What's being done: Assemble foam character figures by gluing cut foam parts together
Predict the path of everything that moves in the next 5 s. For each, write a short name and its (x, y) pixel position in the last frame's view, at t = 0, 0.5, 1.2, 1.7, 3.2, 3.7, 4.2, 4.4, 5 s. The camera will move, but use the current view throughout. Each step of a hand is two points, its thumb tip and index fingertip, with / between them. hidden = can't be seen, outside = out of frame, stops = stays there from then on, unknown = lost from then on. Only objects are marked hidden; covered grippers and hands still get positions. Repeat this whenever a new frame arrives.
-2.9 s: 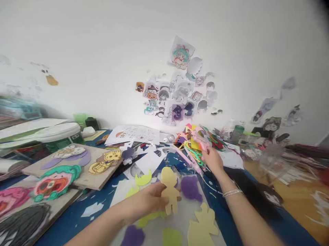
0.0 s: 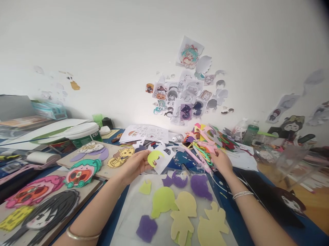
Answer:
pink hot glue gun: (211, 148) (211, 148) (209, 142) (188, 161) (193, 154) (192, 155) (192, 156) (192, 155) (188, 161)
lime green foam bangs piece: (155, 157) (155, 158) (156, 158) (170, 164) (179, 165) (179, 165) (178, 165) (178, 165) (175, 167)
left hand: (152, 152)/(155, 154) (156, 155)/(153, 157) (154, 162)/(158, 151) (168, 165)/(165, 172) (178, 179)/(177, 185) (177, 179)/(176, 186) (175, 179)/(175, 186) (177, 179)/(175, 185) (170, 180)/(173, 181)
right hand: (211, 152)/(211, 152) (211, 152)/(211, 152) (203, 151)/(203, 145) (182, 166)/(182, 160) (186, 158)/(188, 157) (186, 159)/(190, 159) (187, 159)/(189, 159) (187, 159)/(190, 159) (184, 162)/(187, 163)

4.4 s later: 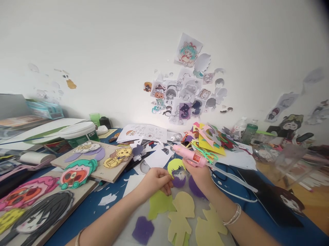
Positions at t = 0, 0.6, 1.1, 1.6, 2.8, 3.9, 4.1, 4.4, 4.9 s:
pink hot glue gun: (190, 155) (186, 161) (190, 155) (197, 150) (191, 153) (193, 152) stops
lime green foam bangs piece: (176, 165) (173, 167) (175, 164) (181, 159) (176, 164) (152, 164) (153, 169) (155, 171) (152, 170)
left hand: (174, 179)/(173, 185) (167, 180)/(171, 181) (166, 176)/(169, 179) (163, 171)/(161, 177) (172, 176)/(170, 179) (149, 168)/(143, 174) (150, 169)/(144, 175) (147, 172)/(143, 178) (141, 168)/(140, 175)

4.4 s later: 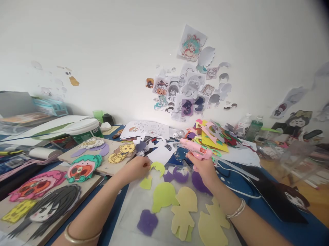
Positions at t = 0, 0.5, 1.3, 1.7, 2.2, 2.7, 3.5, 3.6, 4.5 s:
pink hot glue gun: (196, 148) (196, 148) (212, 139) (205, 142) (204, 144) (203, 143) (203, 142) (203, 143) (205, 141)
left hand: (150, 168)/(146, 173) (145, 164)/(143, 170) (156, 157)/(149, 166) (158, 156)/(153, 165) (161, 162)/(154, 168) (163, 163)/(157, 172) (177, 178)/(182, 176) unknown
right hand: (188, 153)/(189, 153) (188, 154)/(189, 154) (202, 144)/(205, 142) (199, 148)/(200, 148) (199, 150)/(201, 153) (198, 150)/(200, 152) (199, 149)/(200, 148) (199, 149)/(200, 149) (201, 147)/(201, 146)

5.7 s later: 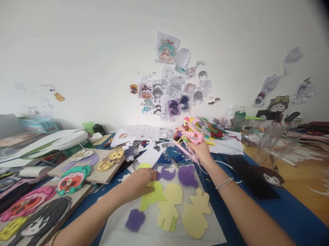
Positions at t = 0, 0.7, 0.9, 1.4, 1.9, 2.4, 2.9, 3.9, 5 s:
pink hot glue gun: (193, 137) (189, 138) (186, 138) (172, 148) (157, 166) (156, 165) (169, 149) (166, 148) (181, 150)
lime green rounded foam hair piece: (153, 194) (148, 175) (151, 166) (149, 166) (149, 160) (154, 160) (160, 160) (160, 162) (144, 152)
left hand: (154, 188)/(156, 184) (146, 170)/(146, 172) (148, 162)/(149, 166) (147, 161)/(141, 165) (145, 155)/(142, 157) (152, 158)/(149, 159) (154, 157)/(154, 157) (153, 158)/(154, 158) (139, 150)/(139, 149)
right hand: (188, 143)/(189, 142) (188, 144)/(189, 145) (185, 144)/(187, 146) (180, 152)/(180, 149) (163, 168)/(166, 163) (166, 163)/(166, 167) (174, 152)/(176, 151) (173, 152)/(175, 151) (192, 147)/(191, 143)

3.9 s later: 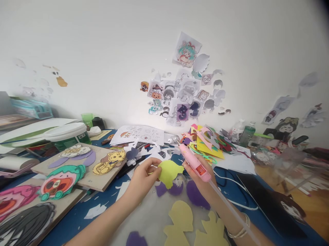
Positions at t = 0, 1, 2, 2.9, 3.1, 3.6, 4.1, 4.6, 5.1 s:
pink hot glue gun: (195, 163) (197, 162) (202, 167) stops
lime green rounded foam hair piece: (170, 173) (151, 157) (140, 150) (152, 155) (153, 157) (157, 158) (171, 155) (171, 153) (173, 153)
white rectangular paper scrap: (155, 165) (155, 165) (155, 165) (155, 165) (155, 165) (155, 165) (155, 163) (154, 161) (132, 158)
left hand: (163, 167)/(163, 166) (145, 155)/(145, 153) (134, 150)/(134, 147) (146, 153)/(146, 151) (146, 153)/(146, 151) (142, 157)/(146, 152) (150, 168)/(153, 164) (142, 157)/(150, 153) (150, 165)/(157, 168)
right hand: (186, 163)/(187, 162) (200, 158)/(199, 153) (206, 153)/(201, 153) (163, 151)/(164, 153) (166, 150)/(165, 151) (168, 151)/(167, 155) (177, 148)/(176, 152) (179, 147)/(179, 151) (179, 145)/(179, 149)

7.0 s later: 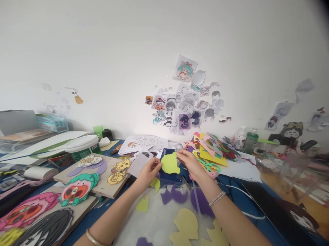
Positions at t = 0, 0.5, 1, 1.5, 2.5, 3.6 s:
lime green rounded foam hair piece: (170, 163) (166, 164) (164, 165) (161, 164) (163, 166) (166, 165)
left hand: (162, 163)/(161, 166) (160, 163)/(158, 167) (157, 161)/(155, 165) (156, 159)/(153, 164) (155, 162)/(156, 162) (157, 165)/(159, 170)
right hand: (176, 153)/(175, 155) (177, 152)/(175, 149) (176, 151)/(177, 154) (174, 152)/(172, 154) (170, 161)/(169, 154) (176, 153)/(173, 150)

